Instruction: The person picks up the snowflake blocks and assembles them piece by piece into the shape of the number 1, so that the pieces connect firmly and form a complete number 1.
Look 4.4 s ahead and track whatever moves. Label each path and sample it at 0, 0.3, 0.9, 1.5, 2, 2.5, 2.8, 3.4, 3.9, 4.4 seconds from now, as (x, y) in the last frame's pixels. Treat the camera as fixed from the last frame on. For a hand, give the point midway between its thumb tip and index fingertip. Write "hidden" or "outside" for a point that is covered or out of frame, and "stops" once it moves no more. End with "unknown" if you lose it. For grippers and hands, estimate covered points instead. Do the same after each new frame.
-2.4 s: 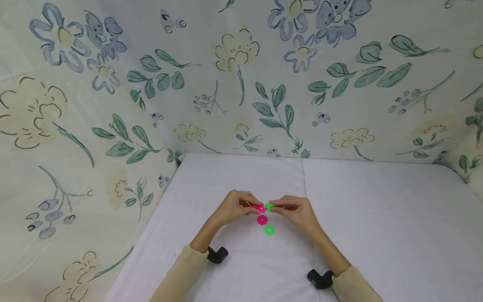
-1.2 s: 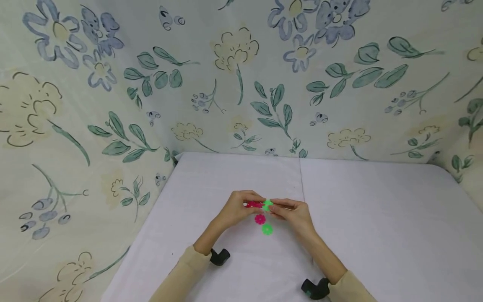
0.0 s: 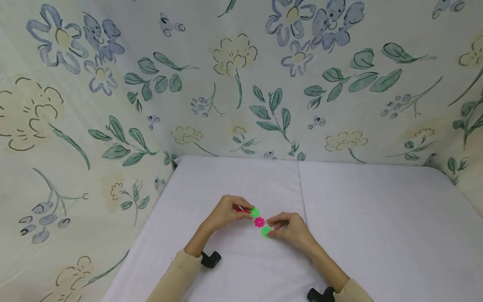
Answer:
green snowflake block: (266, 232) (265, 231) (269, 225) (269, 211) (270, 208) (269, 207) (268, 209) (267, 207) stops
right hand: (271, 230) (270, 232) (274, 226) (274, 212) (275, 209) (274, 209) (272, 211) (272, 210) (271, 209) (270, 206)

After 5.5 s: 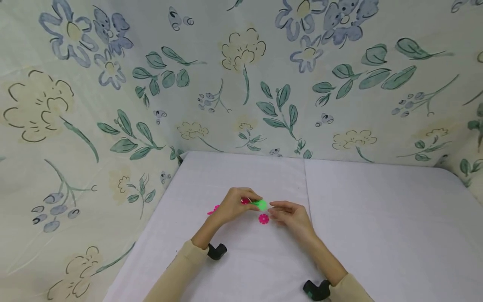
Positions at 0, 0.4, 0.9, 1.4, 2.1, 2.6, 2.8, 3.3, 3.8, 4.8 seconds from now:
pink, red and white snowflake block chain: (244, 201) (244, 200) (243, 200) (244, 200) (242, 201) (244, 202) (244, 202) (245, 202) (246, 203) (251, 226)
pink snowflake block: (263, 219) (263, 219) (264, 220) (267, 220) (271, 207) (270, 206) (270, 205) (270, 205) (271, 205) (274, 192)
right hand: (275, 209) (271, 217) (270, 222) (270, 222) (272, 210) (274, 205) (274, 206) (274, 206) (274, 206) (282, 196)

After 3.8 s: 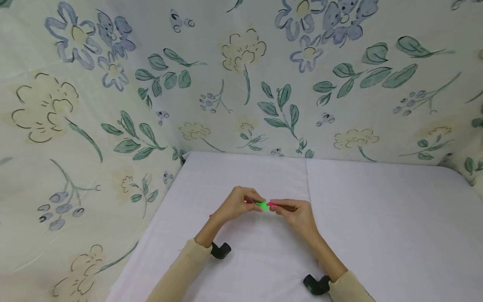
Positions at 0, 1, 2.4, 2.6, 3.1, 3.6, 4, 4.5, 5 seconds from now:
pink, red and white snowflake block chain: (247, 202) (253, 225) (268, 221) (270, 220) (275, 219) (272, 221) stops
green snowflake block: (257, 204) (266, 204) (273, 198) (274, 198) (278, 198) (275, 200) stops
green snowflake block: (264, 206) (271, 199) (274, 192) (276, 192) (279, 193) (277, 195) stops
pink snowflake block: (272, 204) (275, 192) (277, 183) (279, 183) (280, 185) (278, 186) stops
left hand: (268, 207) (271, 202) (274, 197) (276, 196) (278, 197) (276, 199) (276, 201) (275, 201) (263, 196)
right hand: (275, 205) (283, 195) (280, 196) (282, 196) (285, 196) (283, 198) (282, 199) (282, 199) (289, 200)

